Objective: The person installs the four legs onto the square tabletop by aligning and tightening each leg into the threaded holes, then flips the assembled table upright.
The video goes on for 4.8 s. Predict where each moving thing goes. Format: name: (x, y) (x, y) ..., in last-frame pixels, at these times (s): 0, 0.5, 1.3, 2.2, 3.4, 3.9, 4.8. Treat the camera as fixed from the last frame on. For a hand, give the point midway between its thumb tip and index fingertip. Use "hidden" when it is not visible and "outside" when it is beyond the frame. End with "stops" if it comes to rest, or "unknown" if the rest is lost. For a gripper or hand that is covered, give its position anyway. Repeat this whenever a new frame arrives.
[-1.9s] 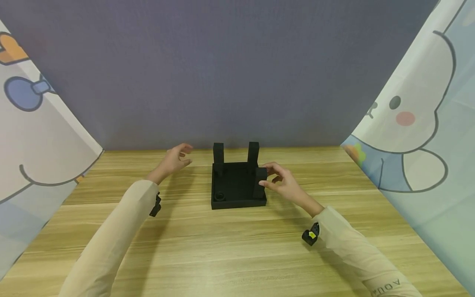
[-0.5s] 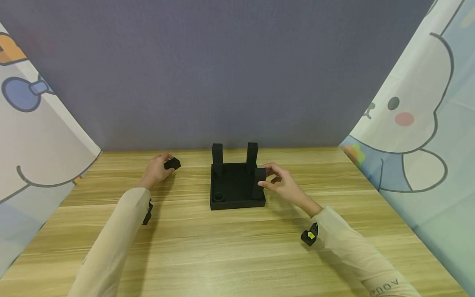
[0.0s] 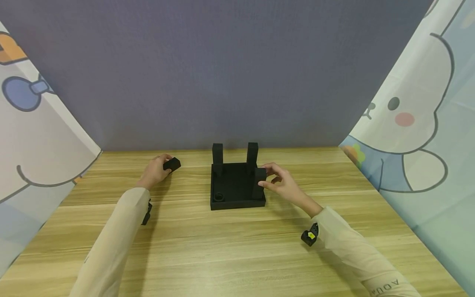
black square table leg: (169, 166) (170, 167) (173, 165) (175, 164) (189, 159) (203, 155) (222, 167)
left hand: (165, 164) (166, 165) (169, 163) (172, 159) (179, 154) (188, 155) (205, 165)

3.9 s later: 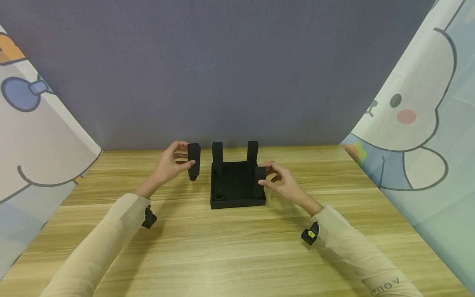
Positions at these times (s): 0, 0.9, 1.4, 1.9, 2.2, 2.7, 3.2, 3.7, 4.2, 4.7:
black square table leg: (194, 161) (210, 172) (215, 179) (218, 181) stops
left hand: (187, 154) (204, 165) (208, 173) (212, 175) (213, 177) (214, 177) (217, 176) (218, 174) stops

